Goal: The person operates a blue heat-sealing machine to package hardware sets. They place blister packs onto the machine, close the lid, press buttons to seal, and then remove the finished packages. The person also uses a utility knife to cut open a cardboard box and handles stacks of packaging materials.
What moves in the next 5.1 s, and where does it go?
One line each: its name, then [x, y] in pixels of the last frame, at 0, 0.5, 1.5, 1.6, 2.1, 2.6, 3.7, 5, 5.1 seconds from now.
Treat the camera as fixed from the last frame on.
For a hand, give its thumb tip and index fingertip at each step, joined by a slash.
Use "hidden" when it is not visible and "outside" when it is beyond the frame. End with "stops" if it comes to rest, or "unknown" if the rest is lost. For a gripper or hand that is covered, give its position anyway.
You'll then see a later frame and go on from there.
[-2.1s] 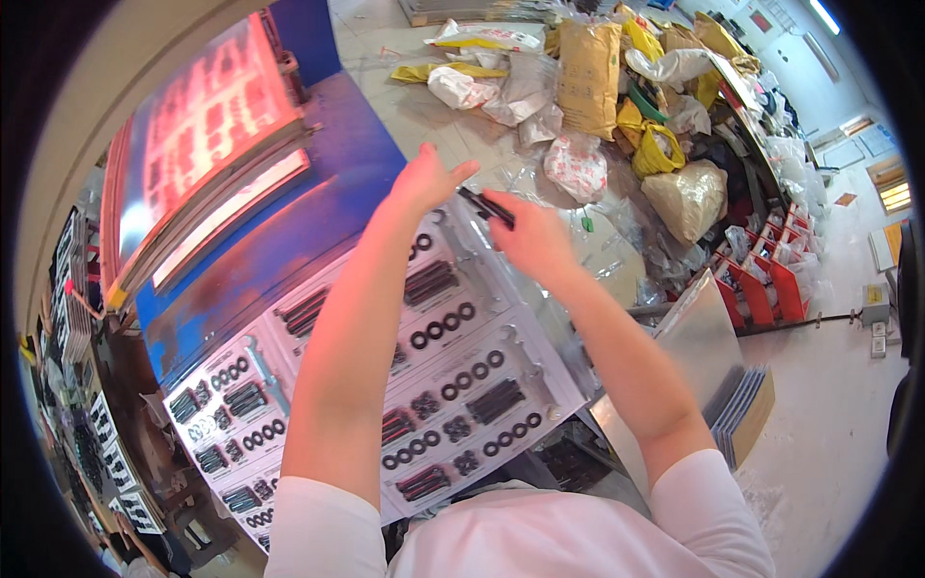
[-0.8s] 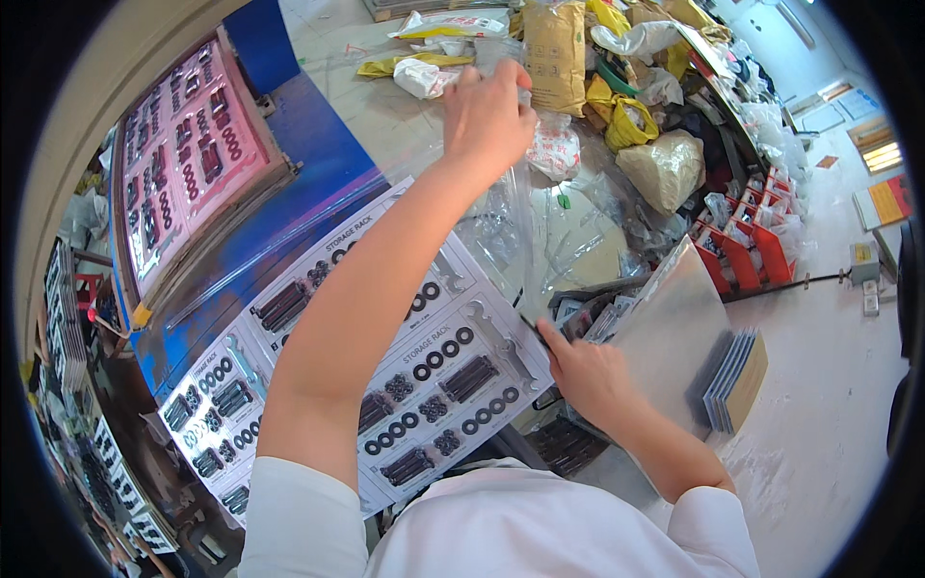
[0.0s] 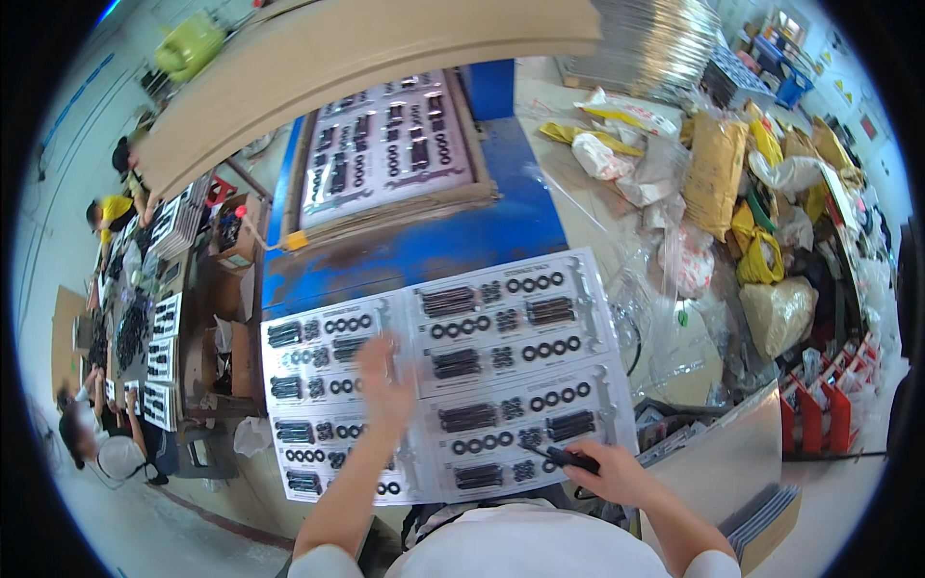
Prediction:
black utility knife: [568, 458] [300, 406] [455, 387] [500, 378] [626, 306] [425, 287] [531, 493] [592, 342] [572, 353]
cardboard-backed hardware kit packs: [513, 376] [513, 376] [513, 376] [513, 376] [513, 376] [513, 376] [530, 384] [503, 298] [505, 314]
cardboard-backed hardware kit packs: [335, 405] [331, 412] [344, 408] [352, 408] [345, 408] [353, 407] [349, 406] [332, 349] [337, 350]
left hand: [410, 374]/[397, 346] [309, 423]/[287, 421] [305, 424]/[285, 420] [303, 424]/[283, 420] [339, 407]/[322, 383] [427, 389]/[414, 357] [374, 486]/[387, 468] [304, 397]/[314, 392] [309, 399]/[318, 393]
right hand: [566, 473]/[568, 452] [310, 414]/[308, 399] [466, 395]/[472, 383] [513, 386]/[518, 375] [631, 329]/[628, 306] [425, 303]/[428, 283] [541, 504]/[544, 497] [586, 315]/[585, 303] [576, 323]/[575, 314]

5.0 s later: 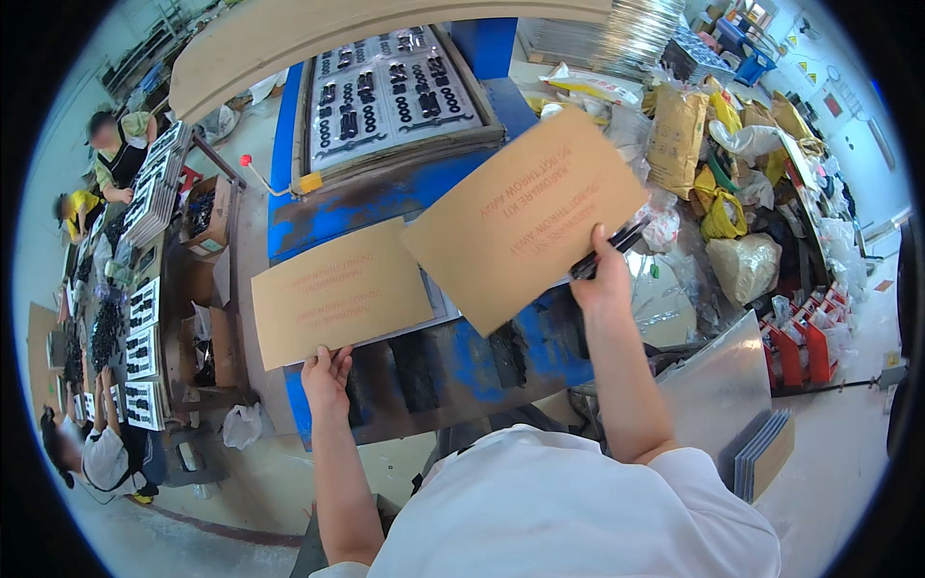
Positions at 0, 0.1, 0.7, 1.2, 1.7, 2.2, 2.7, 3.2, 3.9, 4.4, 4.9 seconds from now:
black utility knife: [607, 251] [585, 270] [628, 298] [614, 228] [607, 181] [250, 300] [471, 232] [468, 208] [440, 167] [633, 324] [714, 466]
cardboard-backed hardware kit packs: [526, 217] [521, 238] [524, 250] [525, 246] [514, 245] [345, 303] [343, 297] [329, 255] [318, 178] [527, 273] [739, 404]
cardboard-backed hardware kit packs: [344, 293] [349, 294] [355, 292] [340, 307] [340, 307] [353, 307] [366, 306] [357, 276] [339, 181] [500, 299] [690, 402]
left hand: [319, 345]/[328, 339] [325, 345]/[333, 339] [348, 323]/[342, 330] [462, 195]/[448, 201] [433, 207]/[419, 217] [440, 335]/[450, 332] [288, 317]/[279, 315] [295, 285]/[286, 274] [271, 230]/[266, 213] [432, 251]/[419, 245] [703, 358]/[688, 343]
right hand: [601, 227]/[596, 219] [586, 242]/[583, 236] [610, 289]/[607, 295] [605, 232]/[603, 245] [594, 193]/[595, 201] [277, 289]/[270, 285] [442, 242]/[470, 247] [436, 233]/[451, 237] [410, 183]/[417, 174] [602, 319]/[590, 321] [709, 449]/[698, 453]

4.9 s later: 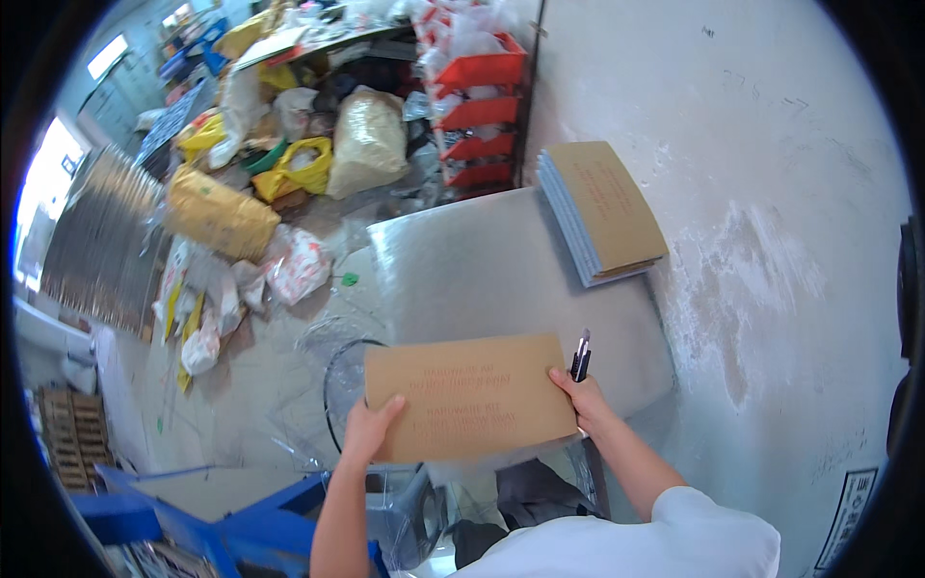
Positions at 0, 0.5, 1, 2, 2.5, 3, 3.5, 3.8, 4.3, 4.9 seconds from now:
black utility knife: [581, 360] [566, 325] [563, 310] outside outside outside outside stops
cardboard-backed hardware kit packs: [470, 397] [539, 208] [542, 205] [498, 332] stops
cardboard-backed hardware kit packs: [470, 397] [517, 250] [518, 243] hidden hidden hidden hidden hidden hidden hidden
left hand: [400, 402]/[385, 397] [504, 196]/[492, 185] [487, 194]/[475, 175] outside outside outside outside stops
right hand: [550, 375]/[552, 384] [548, 303]/[545, 309] [546, 289]/[542, 299] outside outside outside outside outside outside outside

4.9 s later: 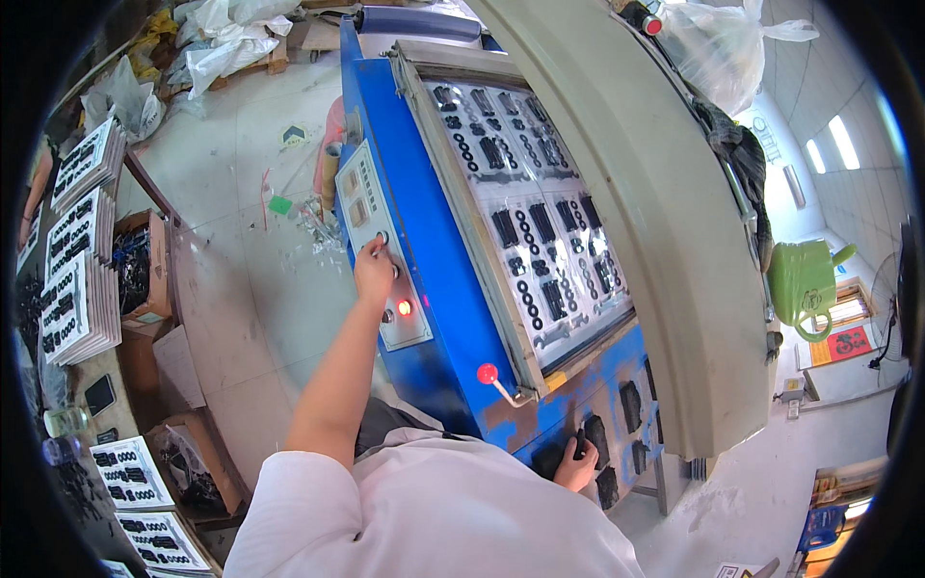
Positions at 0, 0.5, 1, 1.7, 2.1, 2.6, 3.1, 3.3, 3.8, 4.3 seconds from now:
left hand: [380, 251]/[379, 238] [387, 260]/[382, 241] [418, 298]/[421, 281] [419, 339]/[425, 326] [540, 311]/[544, 303] [549, 278]/[561, 270] [359, 197]/[359, 189] [333, 221]/[334, 219] [341, 205]/[344, 207] [339, 173]/[340, 168]
right hand: [574, 442]/[584, 443] [581, 441]/[588, 437] [595, 305]/[593, 276] [604, 301]/[595, 277] [615, 343]/[619, 330] [589, 336]/[585, 330] [595, 372]/[592, 366] [597, 372]/[596, 365] [576, 395]/[575, 387] [576, 398]/[573, 389]

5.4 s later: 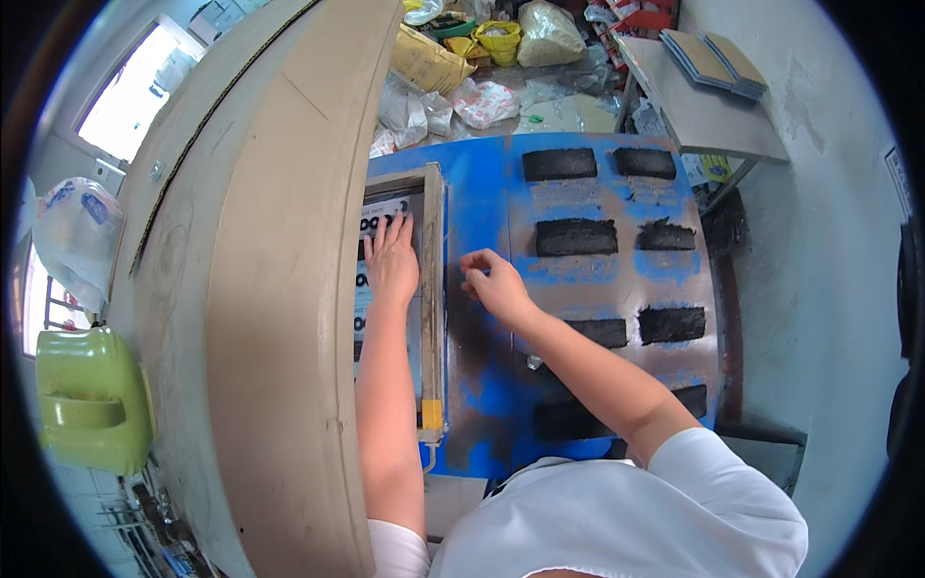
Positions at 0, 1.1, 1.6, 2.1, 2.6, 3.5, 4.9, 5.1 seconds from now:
left hand: [405, 244]/[408, 217] [361, 229]/[361, 224] [388, 284]/[361, 237] [401, 332]/[354, 288] [409, 342]/[411, 305] [379, 408]/[331, 366] [344, 422]/[334, 413] [350, 429]/[338, 420]
right hand: [472, 269]/[467, 262] [565, 285]/[555, 282] [565, 284]/[555, 281] [566, 282]/[557, 281] [567, 279]/[559, 279] [569, 272]/[558, 271] [578, 207]/[582, 186] [446, 242]/[439, 231]

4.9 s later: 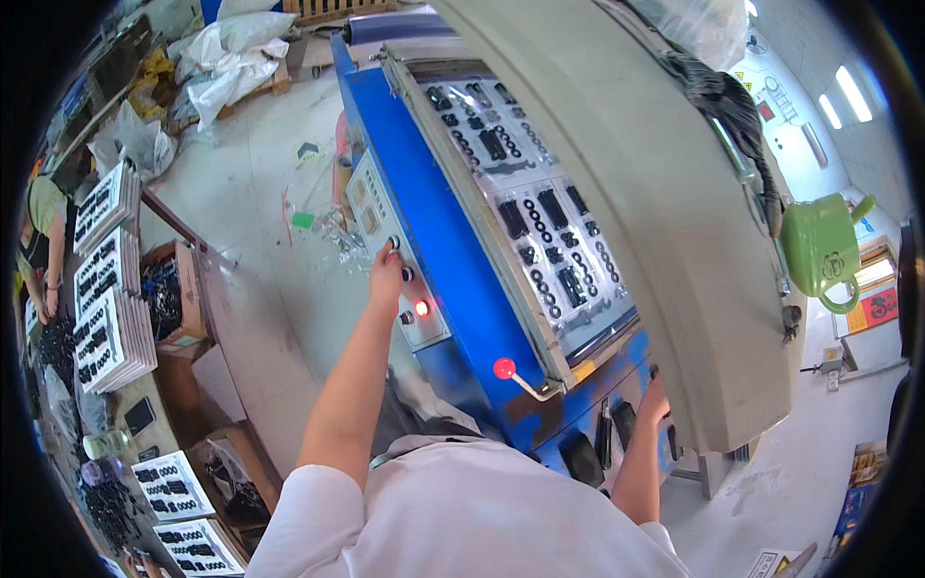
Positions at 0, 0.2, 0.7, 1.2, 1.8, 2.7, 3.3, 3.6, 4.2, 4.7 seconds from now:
left hand: [396, 259]/[391, 241] [381, 266]/[377, 247] [379, 302]/[378, 287] [392, 334]/[396, 324] [352, 408]/[355, 403] [360, 392]/[365, 388] [340, 308]/[348, 303] [364, 268]/[362, 247] [381, 292]/[384, 265] [364, 309]/[369, 291]
right hand: [660, 373]/[672, 368] [635, 306]/[635, 296] [602, 276]/[593, 264] [640, 287]/[639, 274] [647, 226]/[646, 213] [586, 170]/[593, 156] [590, 178]/[591, 170] [586, 174]/[586, 160] [594, 167]/[591, 155] [595, 167]/[592, 157]

